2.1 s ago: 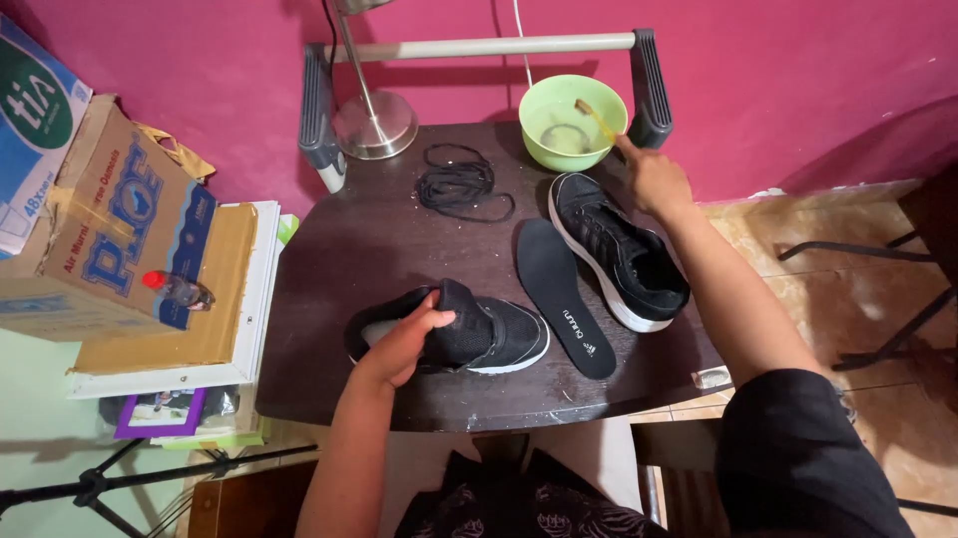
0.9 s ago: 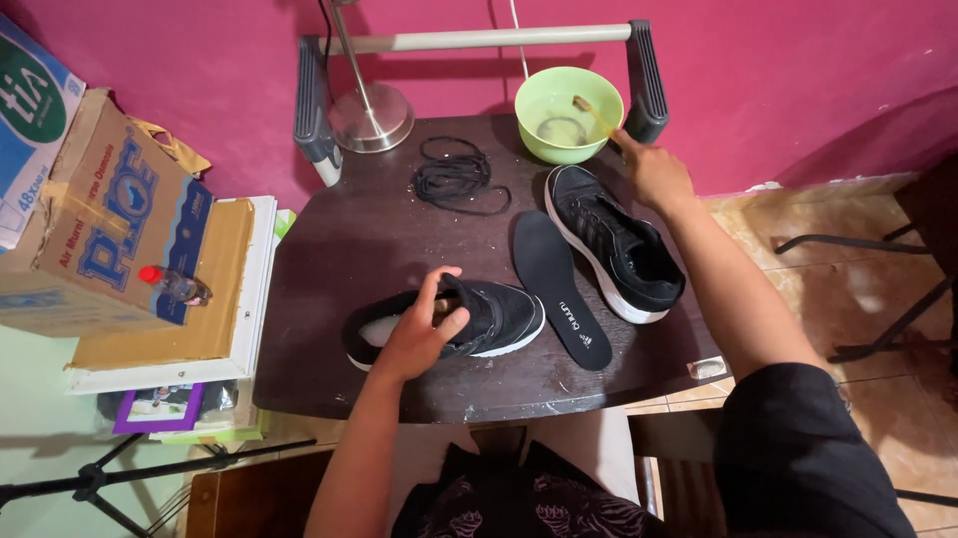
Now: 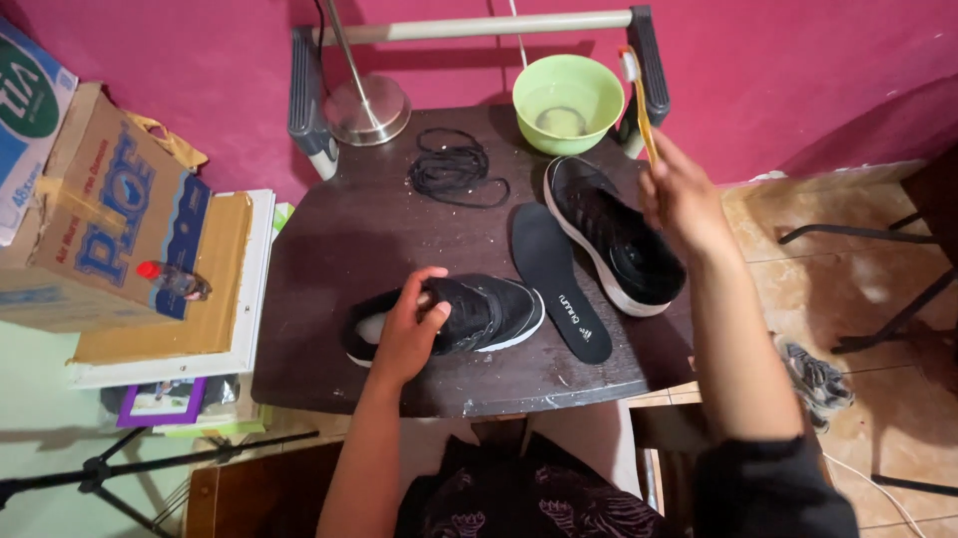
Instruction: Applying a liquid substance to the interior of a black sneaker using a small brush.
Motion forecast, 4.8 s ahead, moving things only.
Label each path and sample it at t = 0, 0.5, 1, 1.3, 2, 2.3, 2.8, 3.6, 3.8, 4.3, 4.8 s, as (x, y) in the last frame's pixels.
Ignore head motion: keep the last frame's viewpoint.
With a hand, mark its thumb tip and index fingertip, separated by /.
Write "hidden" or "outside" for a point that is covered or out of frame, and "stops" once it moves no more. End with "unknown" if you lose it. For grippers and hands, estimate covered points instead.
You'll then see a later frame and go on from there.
yellow toothbrush: (642, 112) (480, 347) (463, 377) (503, 338) (474, 371) (504, 342) (515, 337) (478, 384) (488, 371) (470, 386) (473, 382)
left hand: (447, 307)/(444, 274) (437, 357)/(427, 284) (445, 364)/(410, 282) (447, 368)/(414, 282) (444, 368)/(412, 281) (443, 363)/(410, 277) (441, 362)/(411, 274) (435, 362)/(410, 265) stops
right hand: (654, 162)/(648, 126) (517, 403)/(501, 364) (500, 427)/(482, 393) (524, 403)/(504, 380) (515, 417)/(490, 395) (535, 394)/(519, 360) (544, 394)/(533, 352) (511, 431)/(497, 400) (517, 419)/(504, 387) (502, 437)/(485, 414) (508, 434)/(492, 397)

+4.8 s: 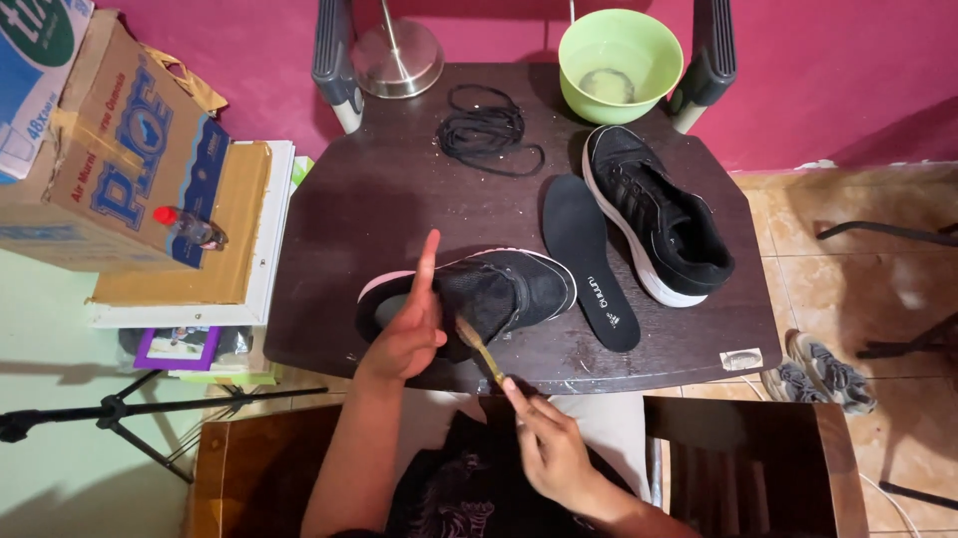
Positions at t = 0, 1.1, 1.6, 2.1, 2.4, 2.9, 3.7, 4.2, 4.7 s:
yellow toothbrush: (491, 362) (495, 352) (518, 341) (563, 315) (555, 331) (553, 309) (567, 292) (537, 293) (507, 305)
left hand: (450, 337)/(436, 232) (454, 313)/(441, 224) (450, 311)/(436, 221) (450, 311)/(429, 218) (451, 309)/(467, 215) (459, 300)/(486, 225) (461, 299)/(489, 230) (455, 299)/(482, 229) (456, 271)/(486, 238)
right hand: (523, 418)/(510, 380) (531, 402)/(514, 371) (547, 393)/(539, 358) (593, 357)/(575, 339) (601, 333)/(579, 325) (593, 297)/(578, 293) (608, 275)/(598, 274) (567, 280)/(557, 280) (535, 296)/(526, 303)

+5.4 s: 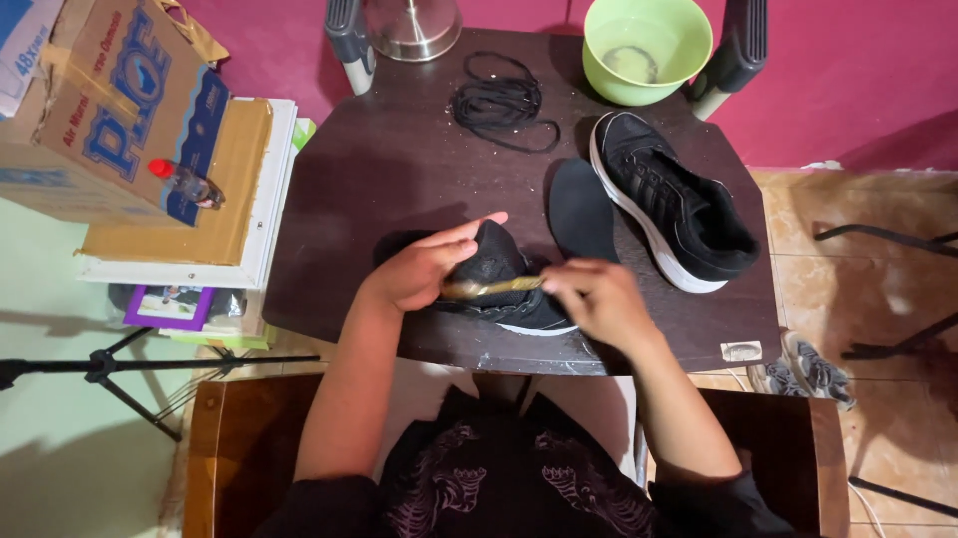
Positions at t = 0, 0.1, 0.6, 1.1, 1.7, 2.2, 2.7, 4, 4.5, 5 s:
yellow toothbrush: (512, 285) (540, 264) (549, 283) (575, 295) (601, 283) (530, 293) (541, 304) (511, 275) (532, 297) (525, 312)
left hand: (471, 244)/(495, 217) (474, 252)/(492, 217) (477, 251)/(493, 221) (479, 256)/(496, 223) (467, 284)/(491, 243) (473, 263)/(481, 232) (466, 267)/(476, 232) (444, 259)/(478, 217) (445, 257)/(473, 212) (448, 268)/(477, 211)
right hand: (548, 286)/(539, 291) (577, 272)/(566, 274) (585, 284)/(574, 284) (609, 294)/(600, 294) (641, 345)/(611, 297) (557, 379)/(545, 320) (573, 380)/(558, 326) (538, 357)/(523, 297) (557, 374)/(545, 315) (555, 396)/(543, 333)

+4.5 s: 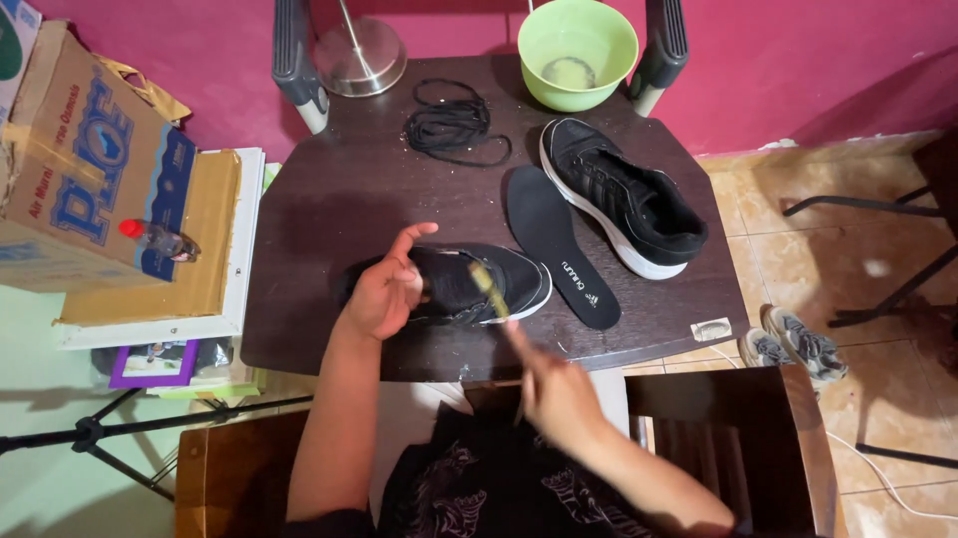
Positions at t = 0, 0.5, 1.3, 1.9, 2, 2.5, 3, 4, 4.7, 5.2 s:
black sneaker with white sole: (446, 285) (447, 283) (448, 282) (444, 285) (443, 283) (412, 267) (456, 269) (442, 276) stops
yellow toothbrush: (498, 303) (494, 319) (503, 289) (553, 315) (564, 307) (568, 313) (605, 250) (608, 65) (619, 37) (627, 26)
left hand: (409, 276)/(432, 230) (413, 286)/(435, 228) (417, 287)/(440, 238) (415, 286)/(458, 261) (409, 286)/(446, 268) (406, 222)/(388, 222) (385, 227)/(388, 244) (350, 251)/(365, 259) (367, 255)/(364, 249) (382, 265)/(360, 246)
right hand: (534, 375)/(513, 319) (534, 397)/(513, 336) (543, 364)/(517, 305) (607, 385)/(573, 335) (595, 372)/(580, 327) (583, 374)/(583, 329) (601, 318)/(628, 264) (633, 79)/(622, 69) (643, 85)/(625, 48) (646, 82)/(630, 38)

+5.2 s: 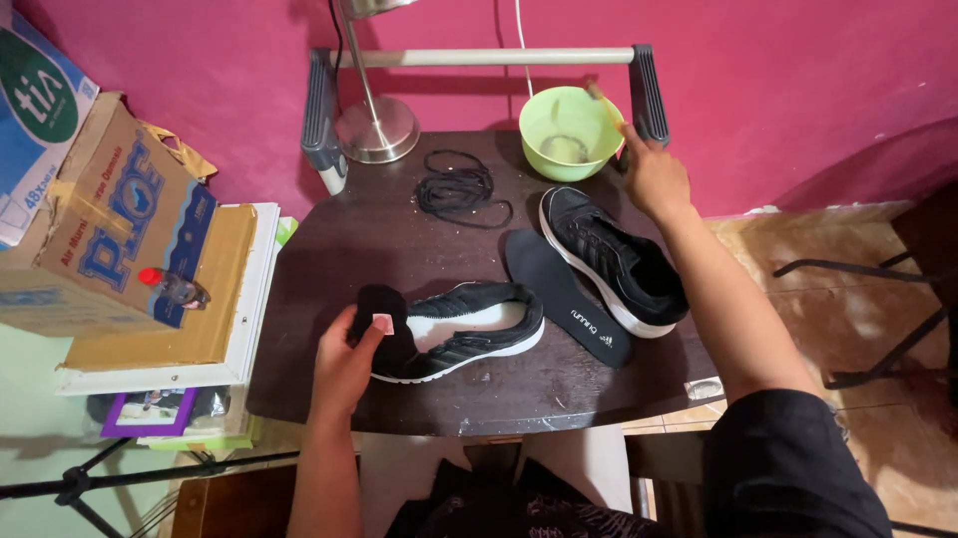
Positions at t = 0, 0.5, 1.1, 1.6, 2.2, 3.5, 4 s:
yellow toothbrush: (615, 115) (611, 126) (610, 122) (613, 148) (515, 316) (445, 319) (446, 356)
left hand: (392, 318)/(372, 300) (426, 374)/(359, 281) (417, 362)/(383, 300) (412, 346)/(388, 292) (402, 341)/(386, 341) (417, 350)/(396, 307) (397, 349)/(396, 307)
right hand: (633, 162)/(618, 125) (635, 162)/(622, 135) (636, 155)/(632, 140) (642, 173)/(643, 166) (527, 318)/(528, 308) (443, 310)/(444, 321) (439, 356)/(436, 359)

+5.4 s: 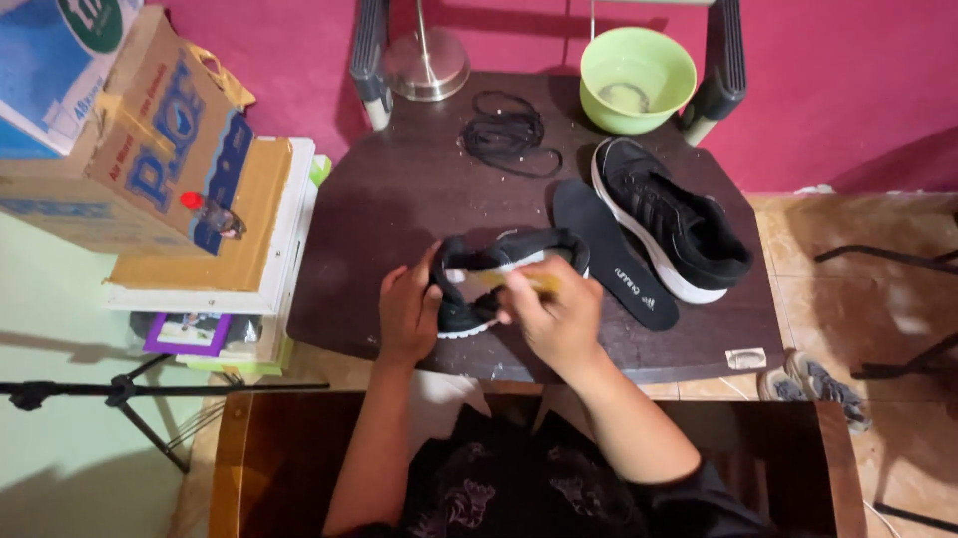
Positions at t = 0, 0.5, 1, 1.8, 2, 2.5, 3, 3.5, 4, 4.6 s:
yellow toothbrush: (503, 278) (475, 267) (464, 249) (496, 221) (503, 223) (490, 227) (476, 248) (495, 253) (502, 257) (522, 243)
left hand: (437, 287)/(433, 244) (438, 283)/(446, 246) (446, 287)/(447, 256) (443, 288)/(446, 251) (440, 286)/(446, 250) (445, 288)/(444, 250) (482, 314)/(442, 252) stops
right hand: (505, 277)/(508, 279) (448, 272)/(462, 267) (448, 245)/(465, 244) (481, 199)/(499, 213) (501, 206)/(515, 222) (469, 209)/(486, 221) (461, 242)/(481, 250) (493, 239)/(499, 247) (509, 240)/(508, 254) (549, 225)/(541, 236)

